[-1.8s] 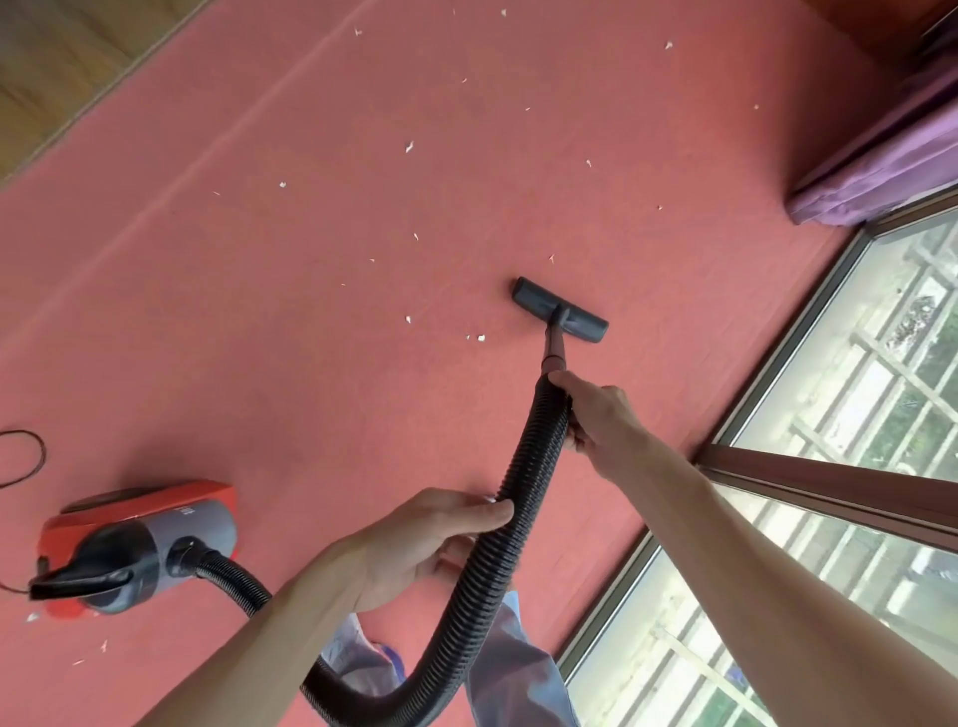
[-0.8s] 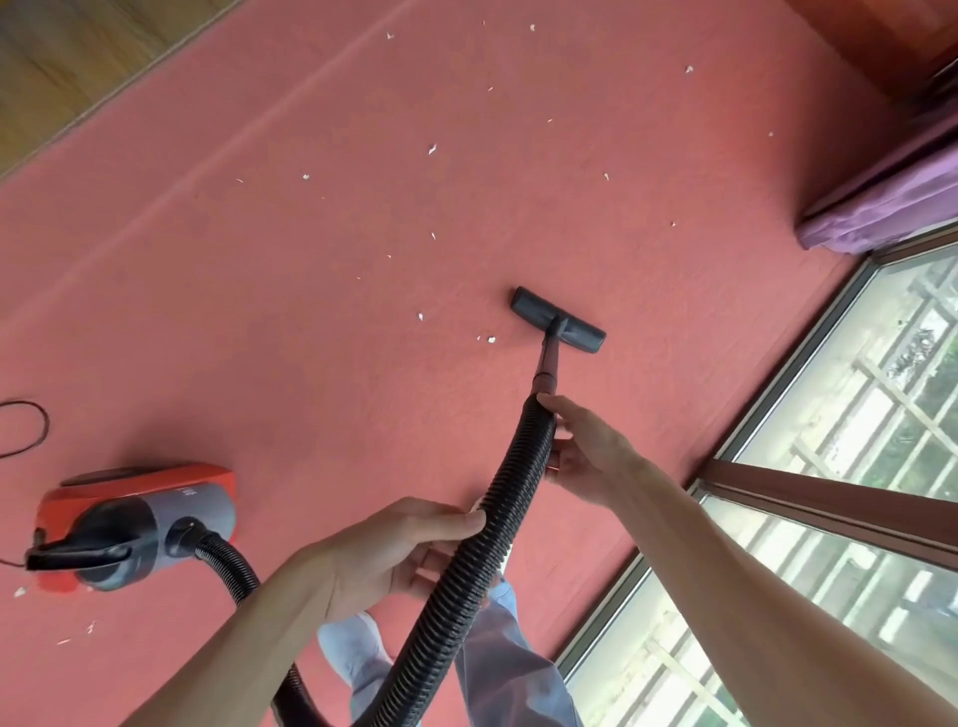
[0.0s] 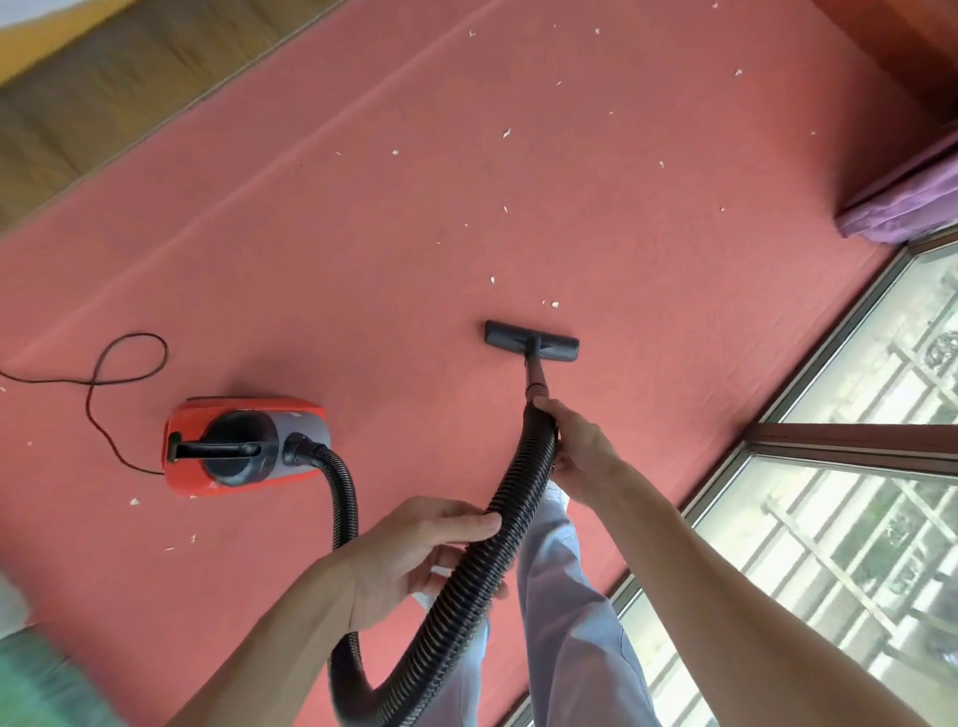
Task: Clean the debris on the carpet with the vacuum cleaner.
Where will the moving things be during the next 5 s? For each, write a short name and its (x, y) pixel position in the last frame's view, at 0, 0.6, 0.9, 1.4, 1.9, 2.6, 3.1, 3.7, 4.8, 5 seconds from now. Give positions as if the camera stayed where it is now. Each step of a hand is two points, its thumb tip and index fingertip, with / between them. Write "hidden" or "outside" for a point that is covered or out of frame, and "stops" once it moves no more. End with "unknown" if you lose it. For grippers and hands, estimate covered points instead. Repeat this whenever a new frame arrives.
black vacuum hose with wand and floor nozzle: (536, 442) (549, 432) (538, 423) (513, 444) (518, 376) (521, 286) (556, 245) (549, 251) (409, 196) (390, 166)
left hand: (507, 522)/(508, 539) (523, 504)/(523, 515) (525, 478)/(523, 502) (487, 530)/(493, 542) (521, 433)/(526, 459) (531, 331)/(537, 352) (540, 258)/(540, 283) (535, 266)/(533, 294) (381, 224)/(407, 244) (374, 188)/(399, 206)
right hand: (528, 406)/(529, 421) (541, 391)/(538, 404) (532, 381)/(531, 400) (502, 400)/(508, 421) (501, 336)/(521, 356) (492, 255)/(507, 277) (542, 223)/(540, 244) (538, 225)/(533, 248) (396, 175)/(422, 204) (369, 135)/(400, 160)

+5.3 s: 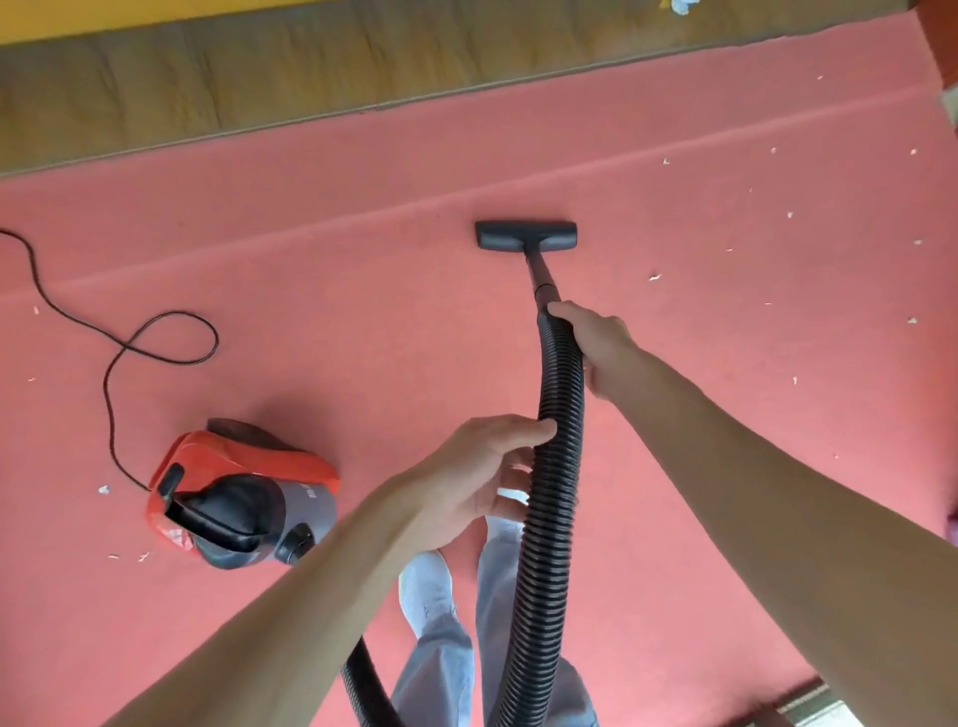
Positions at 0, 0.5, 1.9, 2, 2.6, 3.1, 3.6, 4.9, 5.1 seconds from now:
black vacuum hose with wand and floor nozzle: (561, 360) (564, 310) (750, 441) (746, 403) (826, 301) (800, 192) (818, 132) (792, 132) (827, 134)
red and grey vacuum canister: (239, 501) (242, 478) (280, 488) (283, 483) (301, 424) (346, 381) hidden (396, 454) (382, 435)
left hand: (557, 431)/(561, 452) (564, 371)/(574, 397) (769, 488)/(734, 513) (757, 437)/(735, 468) (853, 313)/(822, 356) (820, 207)/(804, 243) (842, 140)/(816, 182) (805, 136)/(782, 170) (823, 130)/(794, 173)
right hand: (544, 306)/(557, 326) (540, 264)/(546, 290) (743, 395)/(709, 413) (742, 359)/(713, 377) (797, 272)/(772, 290) (785, 174)/(757, 203) (801, 122)/(768, 153) (787, 118)/(752, 146) (811, 127)/(780, 153)

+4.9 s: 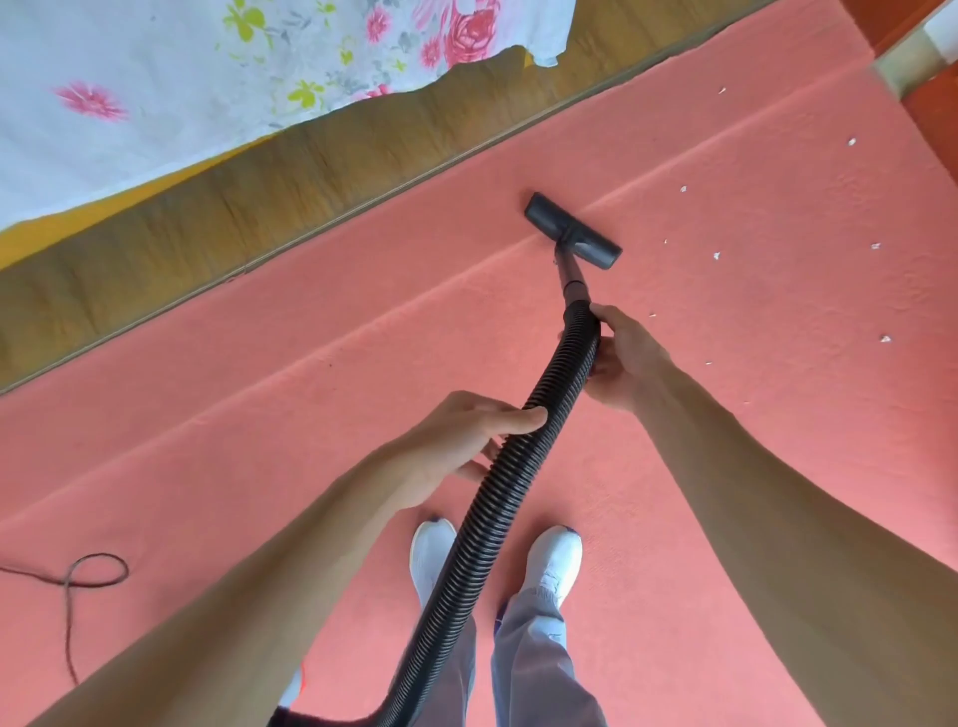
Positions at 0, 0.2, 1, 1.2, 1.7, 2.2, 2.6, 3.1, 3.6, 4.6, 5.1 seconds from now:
black vacuum hose with wand and floor nozzle: (573, 354) (590, 387) (629, 403) (668, 422) (706, 471) (798, 534) (829, 511) (870, 602) (819, 577) (794, 567) (818, 539)
red and grey vacuum canister: (290, 688) (272, 671) (314, 658) (314, 658) (314, 658) (314, 658) (314, 658) (314, 658) (314, 658) hidden hidden
left hand: (550, 417)/(546, 438) (527, 472)/(527, 492) (573, 428)/(561, 467) (597, 461)/(586, 487) (658, 509)/(639, 545) (717, 583)/(712, 600) (768, 544)/(768, 559) (810, 638)/(802, 671) (802, 614)/(760, 635) (788, 668)/(798, 700) (804, 595)/(808, 633)
right hand: (583, 308)/(563, 331) (595, 341)/(578, 359) (651, 366)/(632, 385) (690, 384)/(656, 399) (723, 435)/(702, 451) (807, 492)/(768, 493) (844, 474)/(798, 468) (867, 559)/(814, 550) (839, 539)/(792, 529) (781, 505)/(774, 522) (818, 489)/(780, 500)

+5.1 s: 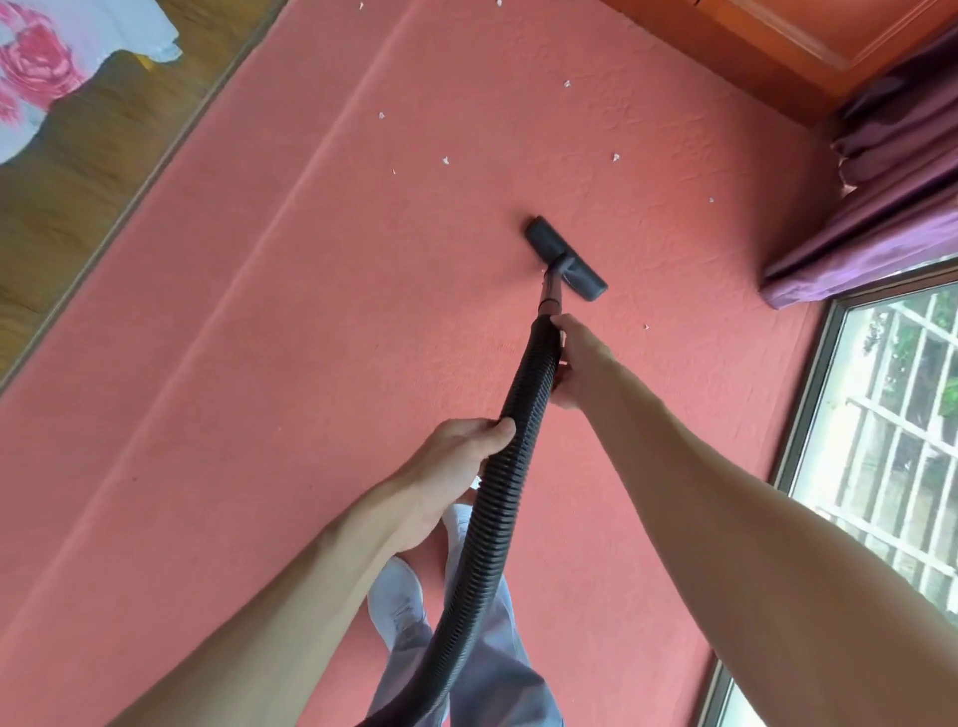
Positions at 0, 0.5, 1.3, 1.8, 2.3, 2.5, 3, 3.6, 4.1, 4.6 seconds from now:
black vacuum hose with wand and floor nozzle: (539, 363) (540, 386) (567, 366) (549, 418) (552, 385) (575, 393) (628, 446) (707, 373) (707, 272) (564, 243)
left hand: (516, 422)/(536, 450) (532, 472)/(544, 497) (560, 449)/(577, 469) (537, 501)/(551, 519) (531, 463)/(548, 488) (532, 471)/(545, 490) (561, 511)/(582, 518) (668, 412)/(688, 418) (709, 315)/(703, 334) (550, 300)/(562, 331)
right hand: (540, 319)/(529, 346) (535, 342)/(531, 365) (559, 322)/(544, 347) (536, 369)/(533, 385) (551, 337)/(543, 347) (574, 343)/(558, 354) (634, 393)/(610, 400) (709, 340)/(690, 352) (701, 241)/(684, 267) (542, 203)/(548, 231)

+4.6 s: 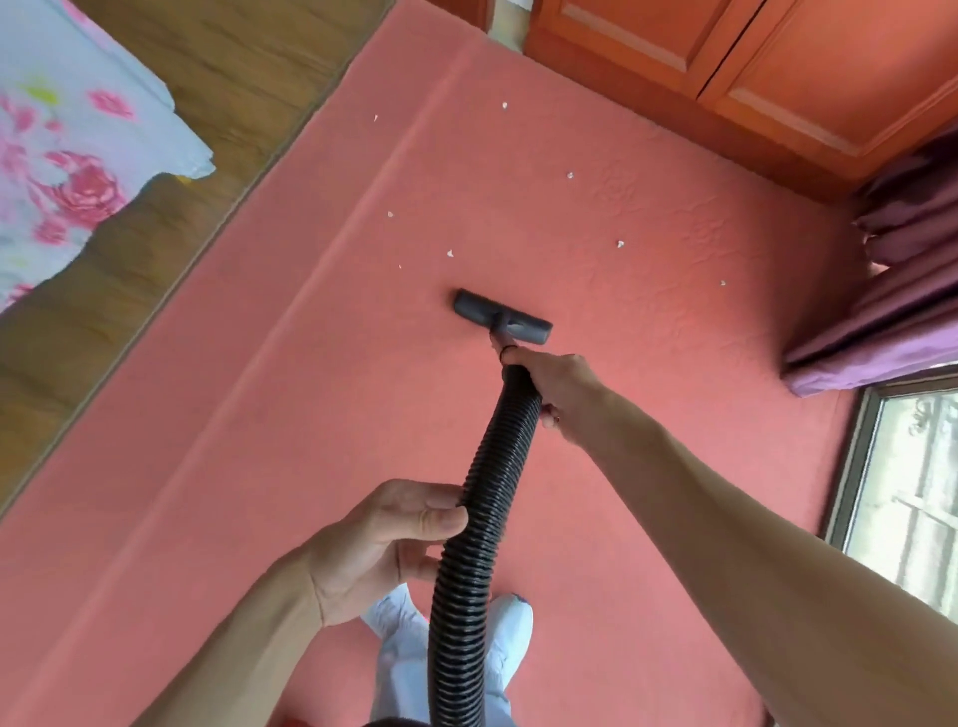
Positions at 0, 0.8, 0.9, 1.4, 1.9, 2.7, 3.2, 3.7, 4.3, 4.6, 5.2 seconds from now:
black vacuum hose with wand and floor nozzle: (516, 412) (390, 353) (396, 346) (428, 300) (389, 317) (374, 333) (372, 263) (417, 258) (426, 182) (441, 184) (420, 197)
red and grey vacuum canister: hidden hidden hidden (176, 613) (184, 634) (137, 618) (108, 608) stops
left hand: (473, 517)/(499, 529) (349, 464)/(393, 458) (360, 442)/(399, 437) (407, 391)/(428, 381) (307, 411)/(350, 404) (329, 447)/(371, 423) (368, 347)/(380, 323) (413, 357)/(414, 311) (425, 251)/(431, 222) (443, 236)/(459, 224) (407, 250)/(431, 243)
right hand: (505, 356)/(516, 374) (379, 314)/(402, 320) (389, 309)/(407, 317) (421, 274)/(436, 297) (401, 290)/(406, 309) (364, 304)/(389, 325) (341, 240)/(370, 250) (394, 234)/(417, 248) (390, 149)/(410, 156) (403, 166)/(424, 186) (403, 172)/(404, 206)

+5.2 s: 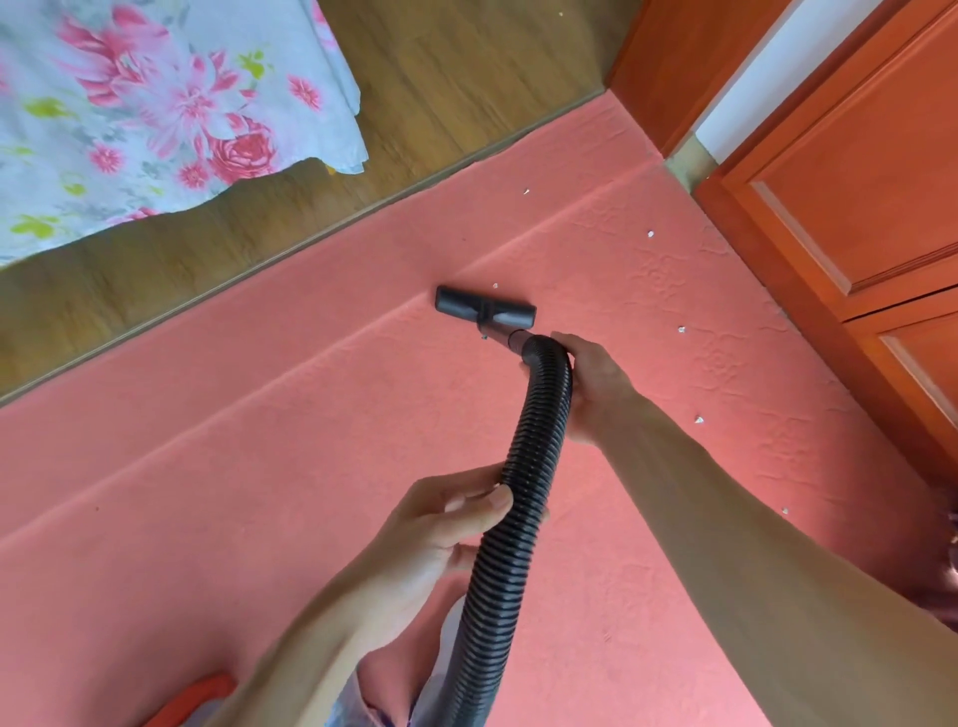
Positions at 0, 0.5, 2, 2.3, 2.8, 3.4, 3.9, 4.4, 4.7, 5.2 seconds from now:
black vacuum hose with wand and floor nozzle: (548, 393) (589, 396) (542, 324) (508, 234) (474, 205) (514, 176) (544, 196) (610, 270) (641, 253) (704, 179)
left hand: (514, 494)/(540, 478) (573, 502)/(586, 488) (485, 407)/(512, 391) (451, 301)/(469, 282) (442, 248)/(467, 233) (482, 197)/(500, 194) (512, 218)/(526, 215) (585, 297)/(587, 300) (627, 282)/(640, 281) (703, 185)/(718, 191)
right hand: (539, 337)/(522, 358) (563, 343)/(556, 361) (532, 278)/(532, 303) (505, 193)/(507, 223) (474, 178)/(490, 193) (516, 160)/(513, 191) (549, 177)/(540, 190) (614, 248)/(603, 271) (640, 236)/(636, 260) (697, 166)/(703, 176)

